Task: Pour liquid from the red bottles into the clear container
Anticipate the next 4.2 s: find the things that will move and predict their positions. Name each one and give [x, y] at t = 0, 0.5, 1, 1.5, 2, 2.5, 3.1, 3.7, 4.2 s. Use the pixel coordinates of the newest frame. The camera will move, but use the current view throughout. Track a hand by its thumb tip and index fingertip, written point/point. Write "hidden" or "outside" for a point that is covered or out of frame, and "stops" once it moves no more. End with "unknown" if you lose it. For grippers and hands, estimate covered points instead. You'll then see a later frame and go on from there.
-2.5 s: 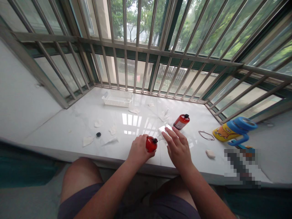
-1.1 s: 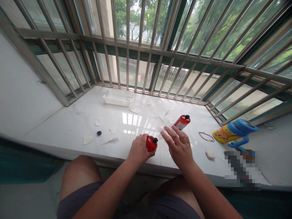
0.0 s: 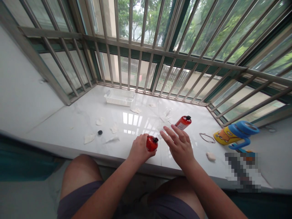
right hand: [170, 139]/[160, 133] [168, 138]/[160, 133] [168, 138]/[159, 133] [167, 139]/[158, 134] [167, 138]/[158, 134] [166, 139]/[156, 135] stops

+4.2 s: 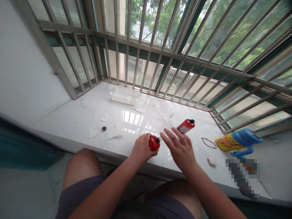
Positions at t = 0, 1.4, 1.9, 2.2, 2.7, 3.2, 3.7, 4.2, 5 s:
red bottle: [154, 144] [144, 141] stops
white pump dispenser top: [117, 136] [120, 134] [142, 124] [149, 128] [150, 129] [179, 141] [180, 144] [176, 147] [175, 148]
left hand: [157, 151]/[152, 138] [122, 134]/[121, 132] [141, 125]/[141, 120] [147, 129]/[147, 124] [148, 132]/[148, 126] [179, 145]/[177, 139] [178, 147]/[178, 142] [176, 159]/[175, 138] [177, 160]/[174, 137]
right hand: [170, 142]/[160, 134] [177, 170]/[180, 162] [171, 175]/[171, 168] [170, 177]/[170, 170] [166, 179]/[165, 171] [173, 180]/[172, 172] [181, 182]/[181, 173] [177, 157]/[185, 146] [176, 159]/[185, 149]

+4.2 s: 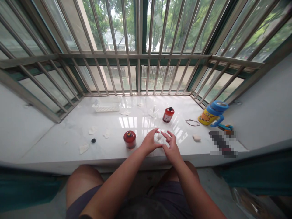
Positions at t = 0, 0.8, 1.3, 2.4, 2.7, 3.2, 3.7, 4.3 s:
black bottle cap: [94, 141] [94, 141] [94, 141] [93, 141] [104, 141] [131, 142] [130, 135] [131, 135]
clear square container: [159, 140] [158, 140] [159, 141] [180, 137] [178, 137] stops
white pump dispenser top: [159, 136] [159, 137] [159, 138] [183, 133] [182, 133] stops
left hand: [163, 146]/[159, 129] [164, 148]/[158, 128] [162, 146]/[157, 130] [95, 140]/[96, 137] [104, 135]/[103, 133] [125, 146]/[122, 141] [136, 142]/[133, 131] [137, 142]/[131, 131]
right hand: [163, 144]/[167, 133] [163, 147]/[168, 136] [159, 139]/[165, 135] [182, 132]/[191, 127] [165, 140]/[166, 132] [131, 145]/[128, 139] [131, 139]/[127, 133] [133, 141]/[136, 134]

